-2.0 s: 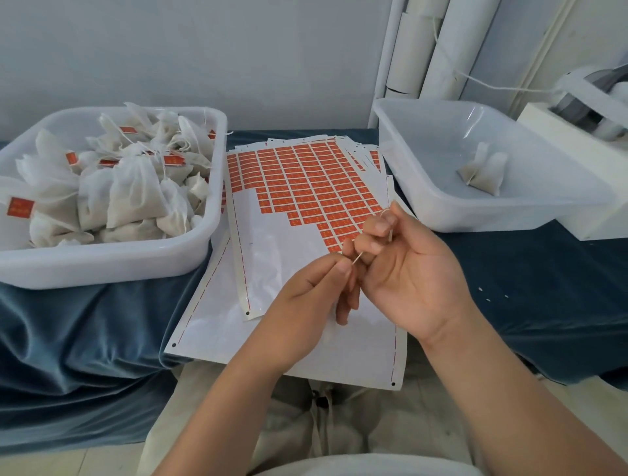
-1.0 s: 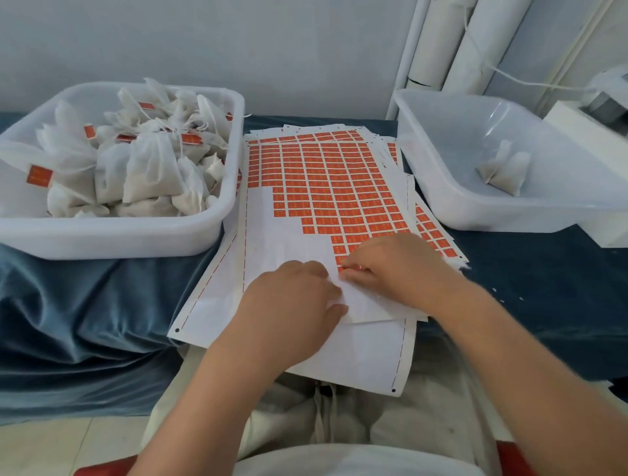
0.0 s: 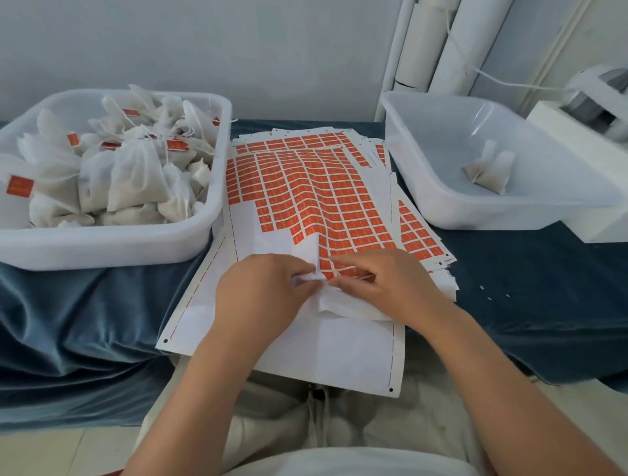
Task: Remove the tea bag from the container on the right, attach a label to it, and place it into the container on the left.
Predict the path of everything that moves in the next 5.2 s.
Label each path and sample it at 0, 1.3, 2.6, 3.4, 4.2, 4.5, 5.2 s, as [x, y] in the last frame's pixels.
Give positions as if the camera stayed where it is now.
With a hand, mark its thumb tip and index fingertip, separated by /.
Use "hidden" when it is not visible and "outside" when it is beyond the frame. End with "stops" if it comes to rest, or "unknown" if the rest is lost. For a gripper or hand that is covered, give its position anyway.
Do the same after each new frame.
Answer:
white tea bag with string: hidden hidden hidden [415, 310] [376, 324] [339, 334] [349, 330]
sheet of orange labels: [312, 221] [328, 213] [325, 217] [324, 217] [324, 226] stops
small orange label with white back: hidden hidden hidden [360, 227] [302, 216] [320, 241] [346, 253]
left hand: [319, 275]/[309, 267] [312, 258]/[326, 248] [323, 249]/[330, 251] [332, 235]/[335, 240] [291, 217]/[300, 222] [325, 242]/[333, 250] [339, 246]/[349, 257]
right hand: [333, 280]/[325, 257] [334, 252]/[344, 281] [333, 255]/[338, 271] [377, 226]/[365, 227] [368, 229]/[344, 218] [337, 240]/[333, 217] [365, 216]/[374, 193]

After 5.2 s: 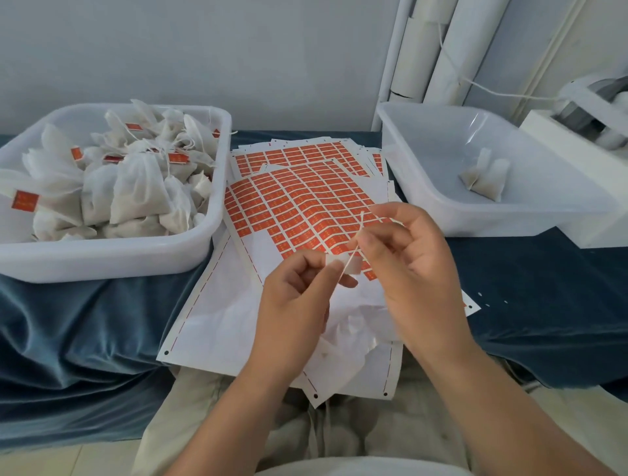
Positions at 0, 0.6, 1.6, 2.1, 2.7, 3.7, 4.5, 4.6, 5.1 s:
white tea bag with string: [348, 339] hidden [337, 336] [316, 348] [312, 348] [305, 348] [214, 198] [205, 184] [169, 125]
small orange label with white back: [344, 263] [347, 281] [344, 264] [352, 273] [358, 280] [336, 262] [324, 256] [296, 228] [191, 47]
left hand: [337, 256]/[347, 266] [331, 273]/[337, 303] [314, 253]/[342, 286] [343, 268]/[344, 294] [354, 268]/[356, 283] [330, 254]/[342, 265] [315, 247]/[321, 254] [285, 219]/[291, 227] [174, 41]/[184, 50]
right hand: [362, 227]/[371, 204] [357, 240]/[348, 219] [380, 232]/[389, 210] [371, 235]/[375, 215] [365, 234]/[366, 215] [337, 260]/[341, 294] [329, 268]/[332, 291] [333, 270]/[340, 303] [348, 287]/[346, 322]

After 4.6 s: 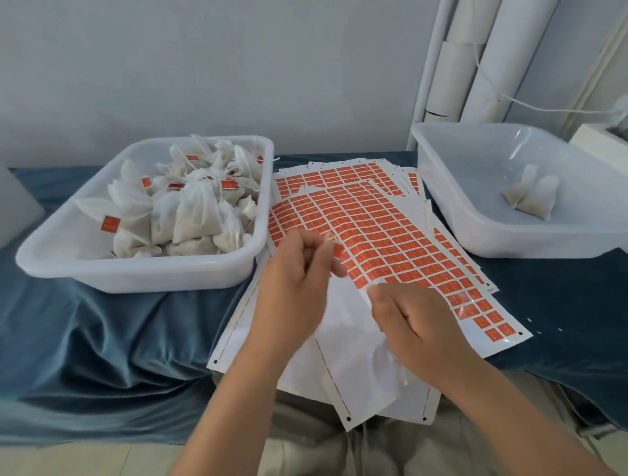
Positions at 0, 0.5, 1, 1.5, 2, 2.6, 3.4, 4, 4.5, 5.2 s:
white tea bag with string: [253, 203] [224, 155] [245, 169] stops
small orange label with white back: [337, 249] [245, 89] [261, 154] hidden hidden [261, 161] stops
white tea bag with string: hidden hidden hidden hidden hidden hidden [489, 192] [479, 187] [376, 294] [348, 294]
left hand: [326, 241]/[331, 248] [230, 85]/[237, 92] [256, 155]/[251, 154] [253, 175]/[253, 180] [297, 131]/[296, 134] [399, 298]/[383, 269] [374, 300]/[369, 281] [394, 288]/[381, 253] [413, 293]/[405, 295] [370, 270]/[381, 278]
right hand: [373, 290]/[379, 322] [387, 307]/[385, 342] [401, 297]/[395, 336] [392, 303]/[379, 341] [396, 272]/[407, 302] [481, 200]/[486, 204] [519, 173]/[507, 190] [499, 158]/[476, 162] [376, 271]/[371, 273] [367, 275]/[368, 285]

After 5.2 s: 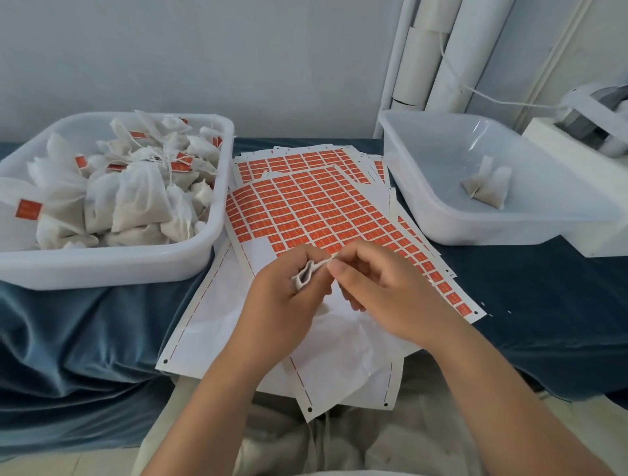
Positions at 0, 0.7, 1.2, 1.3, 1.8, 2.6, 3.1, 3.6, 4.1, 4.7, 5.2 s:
sheet of orange labels: [329, 247] [329, 247] [329, 247] [329, 247] [327, 253] [325, 253] [320, 247] [323, 246] [324, 247] [335, 238] [319, 237]
white tea bag with string: [308, 285] [314, 315] [337, 315] [345, 300] hidden hidden hidden hidden hidden [469, 301] [431, 302]
small orange label with white back: hidden hidden hidden hidden hidden hidden hidden hidden hidden [420, 238] [400, 221]
left hand: [332, 259]/[342, 267] [329, 259]/[330, 291] [351, 265]/[360, 294] [352, 265]/[360, 283] [277, 268]/[269, 309] [311, 283]/[323, 265] [337, 289]/[323, 256] [333, 288]/[319, 258] [332, 288]/[322, 260] [338, 269]/[333, 252] [327, 268]/[328, 296]
right hand: [329, 264]/[329, 275] [362, 249]/[389, 272] [398, 213]/[384, 229] [412, 205]/[407, 237] [378, 237]/[372, 262] [358, 272]/[368, 281] [348, 289]/[363, 296] [370, 281]/[385, 301] [369, 282]/[385, 302] [435, 230]/[429, 233] [426, 217]/[418, 233]

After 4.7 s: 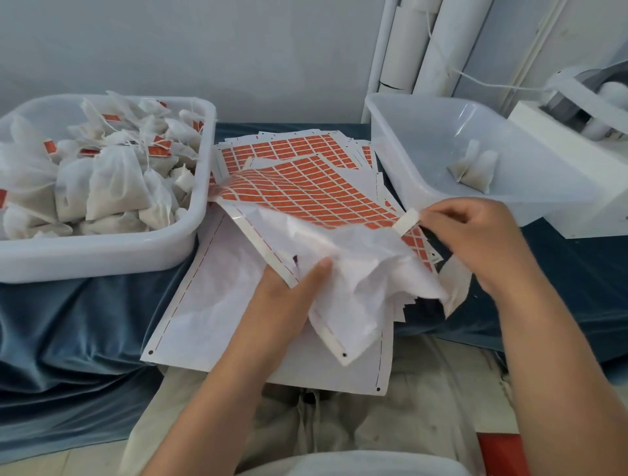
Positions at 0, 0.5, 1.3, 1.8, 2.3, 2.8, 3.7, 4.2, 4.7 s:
sheet of orange labels: [319, 221] [302, 216] stops
white tea bag with string: [454, 283] [417, 284] [362, 301] [322, 318] [327, 334] [314, 337] [300, 338] [297, 340] [296, 330]
small orange label with white back: [406, 222] [385, 204] [299, 228] [326, 258] [331, 273] [332, 271] [331, 274] [336, 286] [321, 254]
left hand: [324, 253]/[319, 237] [312, 252]/[314, 281] [279, 230]/[293, 231] [311, 252]/[318, 258] [311, 266]/[324, 271] [311, 257]/[330, 274] [327, 256]/[323, 300] [331, 271]/[333, 292] [308, 244]/[323, 263]
right hand: [421, 213]/[415, 216] [411, 199]/[403, 215] [360, 218]/[355, 185] [336, 240]/[341, 173] [338, 242]/[338, 182] [331, 239]/[340, 180] [337, 241]/[332, 209] [334, 238]/[325, 217] [337, 217]/[341, 208]

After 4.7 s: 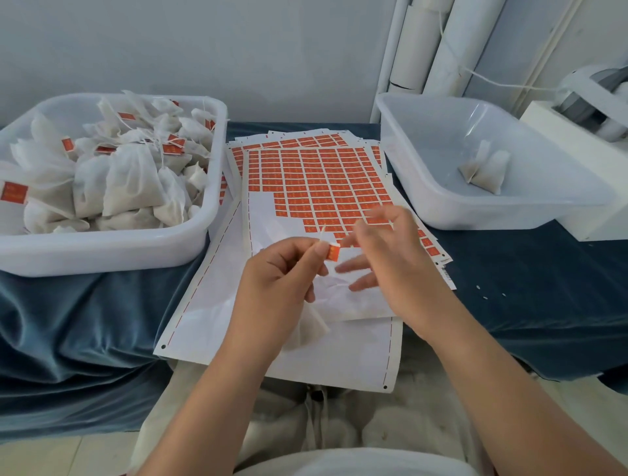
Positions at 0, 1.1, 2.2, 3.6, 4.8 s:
left hand: [320, 242]/[335, 261] [326, 246]/[335, 258] [172, 56]/[177, 71] [376, 305]/[367, 265] [374, 304]/[366, 267]
right hand: [350, 216]/[353, 207] [343, 246]/[338, 264] [375, 218]/[366, 206] [440, 208]/[433, 207] [464, 167]/[451, 168]

